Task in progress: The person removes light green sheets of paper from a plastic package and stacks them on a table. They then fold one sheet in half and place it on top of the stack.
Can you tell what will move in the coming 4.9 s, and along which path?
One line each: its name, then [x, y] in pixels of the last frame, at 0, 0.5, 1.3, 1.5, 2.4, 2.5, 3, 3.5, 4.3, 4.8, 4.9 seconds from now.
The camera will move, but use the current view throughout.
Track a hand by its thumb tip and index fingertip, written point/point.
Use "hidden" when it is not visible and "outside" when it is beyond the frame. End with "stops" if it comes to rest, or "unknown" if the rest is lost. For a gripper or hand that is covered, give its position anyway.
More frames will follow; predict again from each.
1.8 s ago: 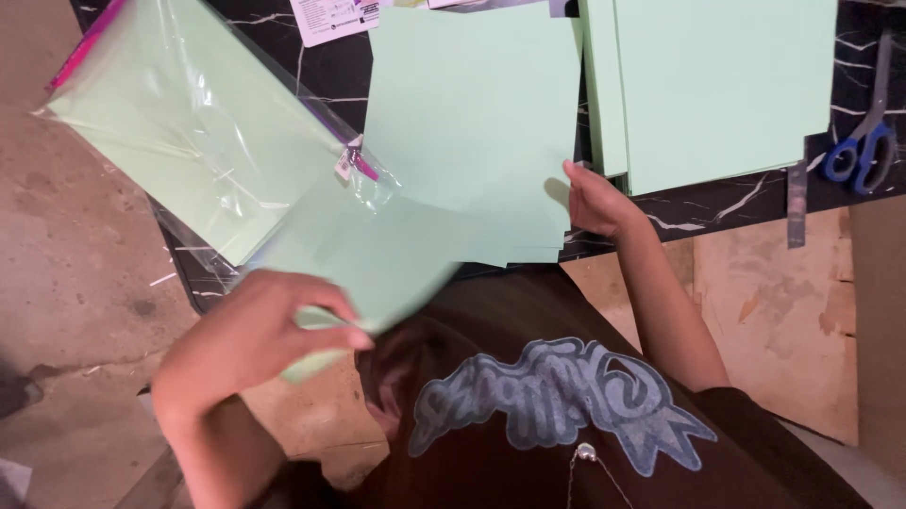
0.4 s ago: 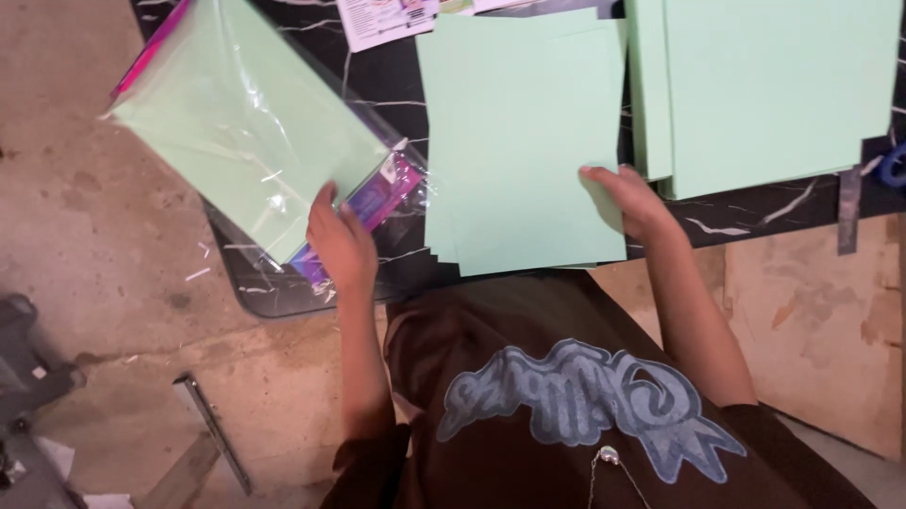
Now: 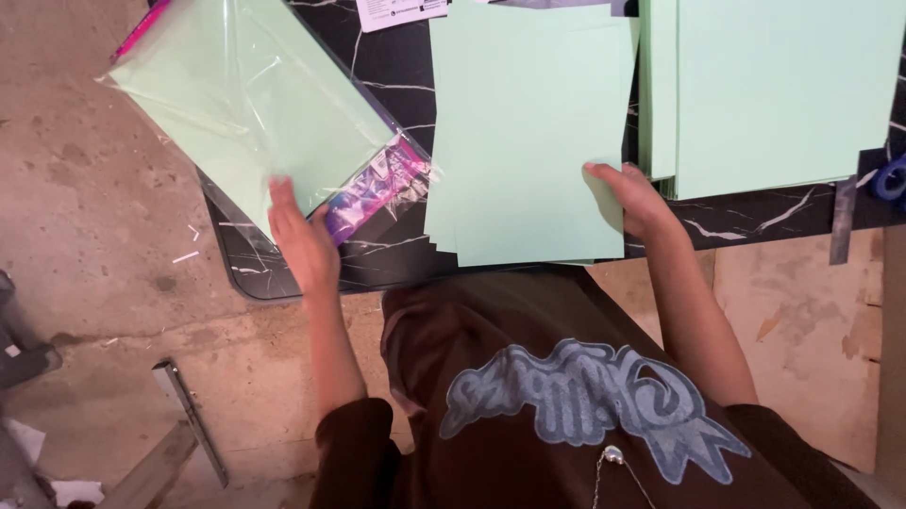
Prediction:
loose stack of light green paper: [529, 136] [530, 133] [519, 112] [508, 129] [527, 141] [528, 138] [539, 137] [531, 86] [521, 147] [539, 135] [538, 137]
light green paper sheet: hidden [249, 106] [568, 248] [571, 179] hidden hidden hidden hidden hidden hidden hidden
light green paper sheet: hidden hidden hidden hidden [255, 106] [254, 109] [317, 167] [498, 215] hidden hidden hidden
left hand: [321, 207]/[289, 178] [302, 220]/[280, 199] [539, 183]/[576, 147] [504, 73]/[515, 58] [338, 234]/[306, 205] [337, 236]/[310, 207] [368, 279]/[372, 280] [479, 104]/[477, 100] [344, 143]/[300, 130] [333, 228]/[322, 215] [327, 229]/[322, 220]
right hand: [589, 165]/[593, 175] [590, 164]/[597, 171] [605, 158]/[596, 165] [612, 151]/[597, 153] [597, 169]/[587, 173] [601, 169]/[587, 168] [607, 167]/[595, 169] [601, 176]/[592, 168] [594, 176]/[611, 179] [611, 169]/[602, 172] [611, 169]/[599, 172]

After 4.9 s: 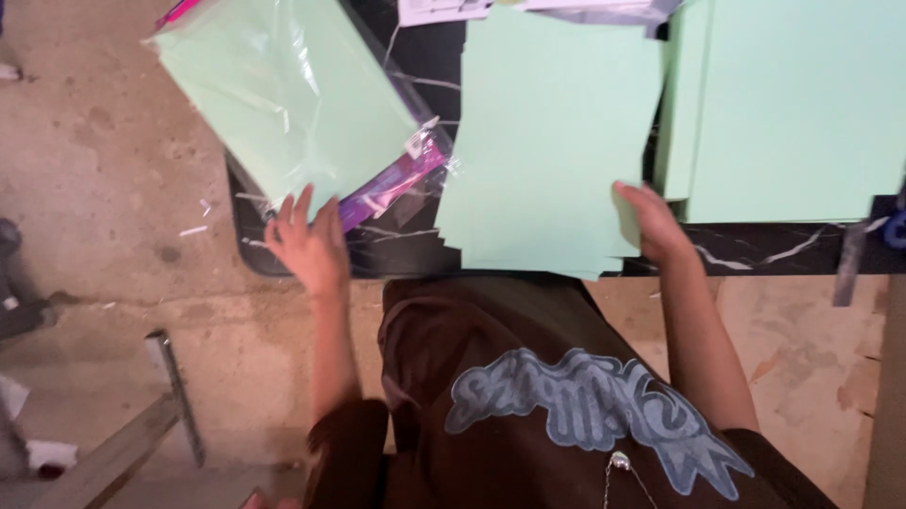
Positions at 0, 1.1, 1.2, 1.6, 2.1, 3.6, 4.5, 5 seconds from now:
loose stack of light green paper: [552, 144] [539, 159] [542, 152] [548, 144] [558, 136] [544, 157] [560, 144] [558, 140]
light green paper sheet: [287, 88] [541, 165] [546, 160] hidden hidden hidden hidden hidden
light green paper sheet: hidden hidden hidden hidden [289, 82] [549, 155] hidden hidden
light green paper sheet: hidden hidden hidden hidden hidden hidden [293, 94] [323, 128]
left hand: [336, 210]/[332, 200] [512, 68]/[512, 55] [523, 62]/[520, 47] [373, 132]/[378, 100] [345, 189]/[321, 163] [532, 55]/[522, 44] [333, 197]/[329, 185] [358, 236]/[355, 233]
right hand: [620, 182]/[607, 186] [633, 165]/[599, 177] [619, 168]/[606, 177] [610, 177]/[613, 187] [619, 173]/[608, 181] [605, 182]/[602, 192] [625, 183]/[617, 185] [621, 183]/[611, 185]

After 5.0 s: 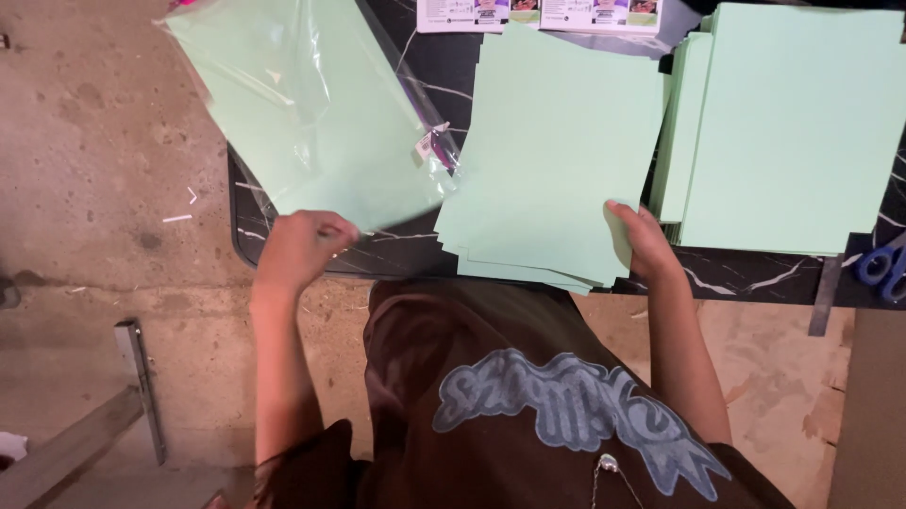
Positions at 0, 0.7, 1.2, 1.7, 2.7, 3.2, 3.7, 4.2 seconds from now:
loose stack of light green paper: [552, 158] [532, 159] [533, 153] [533, 158] [548, 162] [552, 148] [523, 160] [528, 162]
light green paper sheet: [326, 127] [547, 191] [525, 157] hidden hidden hidden hidden hidden
light green paper sheet: hidden hidden hidden [295, 91] [311, 93] [574, 301] [526, 173] [533, 169]
left hand: [352, 236]/[349, 234] [564, 82]/[571, 77] [503, 88]/[507, 67] [330, 220]/[325, 198] [338, 193]/[337, 187] [496, 325]/[500, 334] [524, 77]/[510, 73] [475, 69]/[434, 43]
right hand: [610, 203]/[600, 205] [604, 198]/[583, 200] [673, 177]/[579, 189] [655, 198]/[596, 201] [645, 212]/[614, 206] [648, 195]/[602, 195] [641, 190]/[576, 194] [643, 175]/[581, 187]

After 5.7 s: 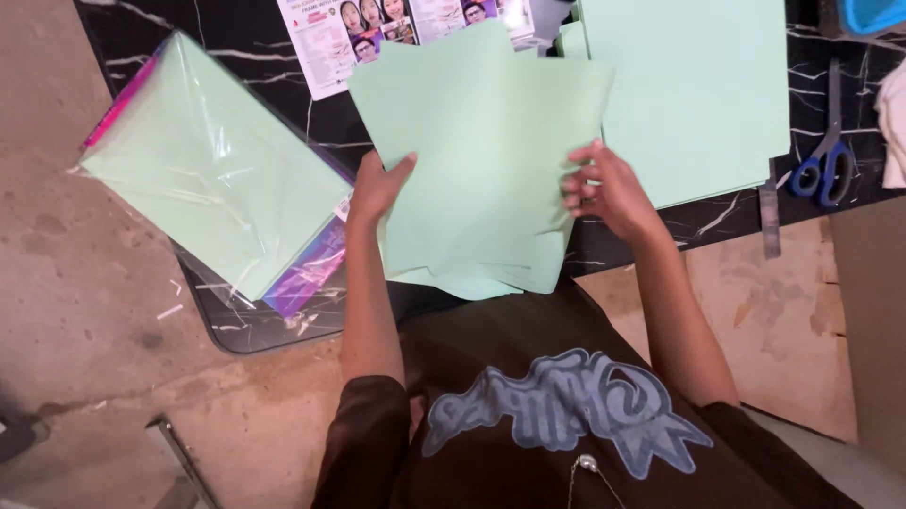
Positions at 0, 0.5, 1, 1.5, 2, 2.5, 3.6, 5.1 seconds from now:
loose stack of light green paper: [478, 163] [489, 162] [476, 166] [482, 173] [497, 160] [495, 130] [524, 58] [543, 115]
left hand: [414, 158]/[412, 150] [438, 165]/[396, 139] [418, 156]/[380, 139] [415, 160]/[381, 152] [429, 168]/[395, 158] [414, 164]/[397, 130] [431, 135]/[399, 113] [434, 140]/[400, 128]
right hand: [594, 147]/[564, 161] [561, 189]/[593, 162] [573, 148]/[549, 165] [536, 180]/[541, 175] [547, 195]/[553, 173] [570, 136]/[580, 79] [563, 92]/[575, 67] [607, 117]/[628, 87]

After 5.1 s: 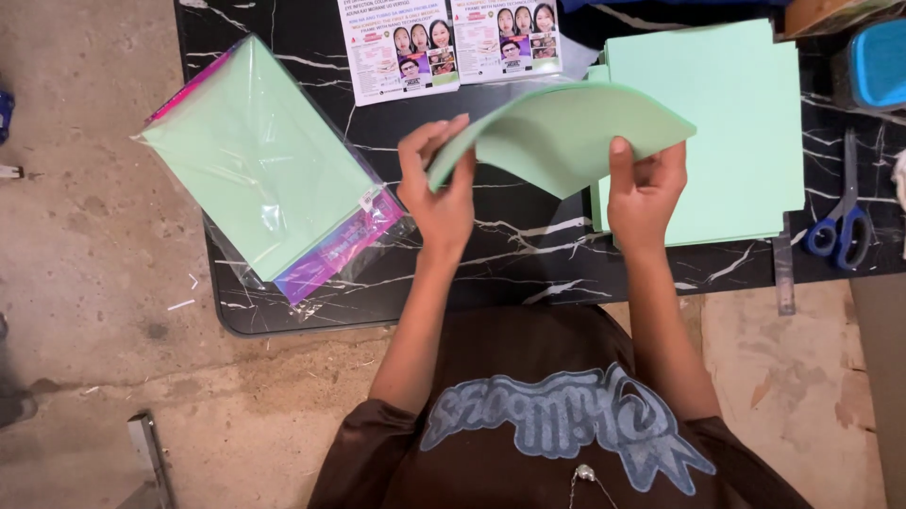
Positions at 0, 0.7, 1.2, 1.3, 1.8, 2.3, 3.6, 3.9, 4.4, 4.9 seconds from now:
loose stack of light green paper: [562, 131] [549, 147] [532, 131] [530, 128] [556, 111] [541, 123] [517, 200] [498, 204] [496, 212] [497, 202]
left hand: [467, 141]/[441, 127] [460, 143]/[456, 141] [453, 134]/[447, 134] [453, 133]/[445, 132] [466, 134]/[451, 112] [414, 122]/[402, 112] [441, 157]/[444, 152] [444, 168]/[422, 141] [444, 157]/[427, 153] [433, 160]/[432, 154]
right hand: [617, 140]/[637, 120] [797, 138]/[796, 67] [822, 187]/[787, 88] [882, 181]/[811, 64] [651, 113]/[659, 76] [620, 118]/[679, 76] [481, 113]/[476, 83] [469, 134]/[468, 106] [493, 160]/[492, 148] [474, 153]/[473, 131]

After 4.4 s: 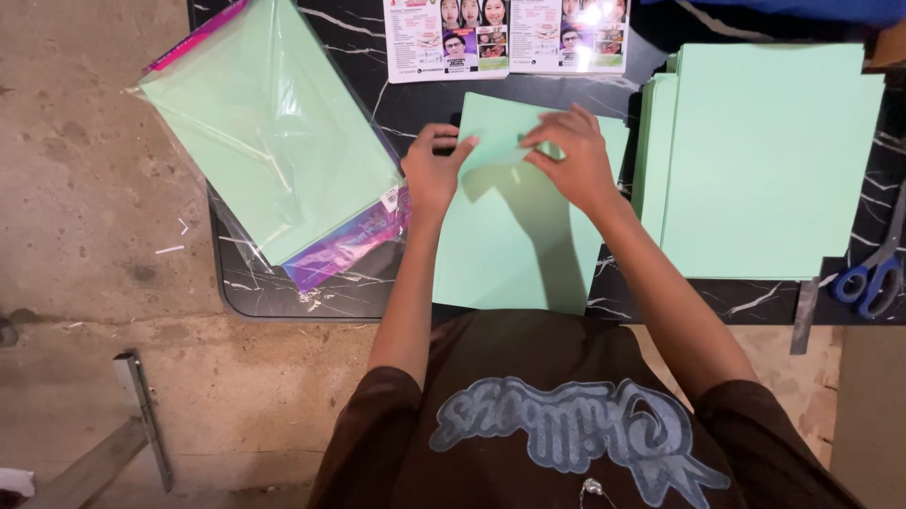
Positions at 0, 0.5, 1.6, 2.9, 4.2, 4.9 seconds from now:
loose stack of light green paper: [521, 209] [526, 201] [525, 197] [527, 198] [533, 195] [533, 191]
left hand: [472, 140]/[453, 132] [460, 143]/[460, 136] [460, 143]/[462, 132] [471, 143]/[454, 143] [473, 148]/[475, 139] [470, 137]/[471, 126]
right hand: [528, 153]/[530, 141] [509, 145]/[513, 120] [498, 133]/[489, 96] [513, 153]/[518, 142] [519, 138]/[523, 85] [519, 136]/[521, 95]

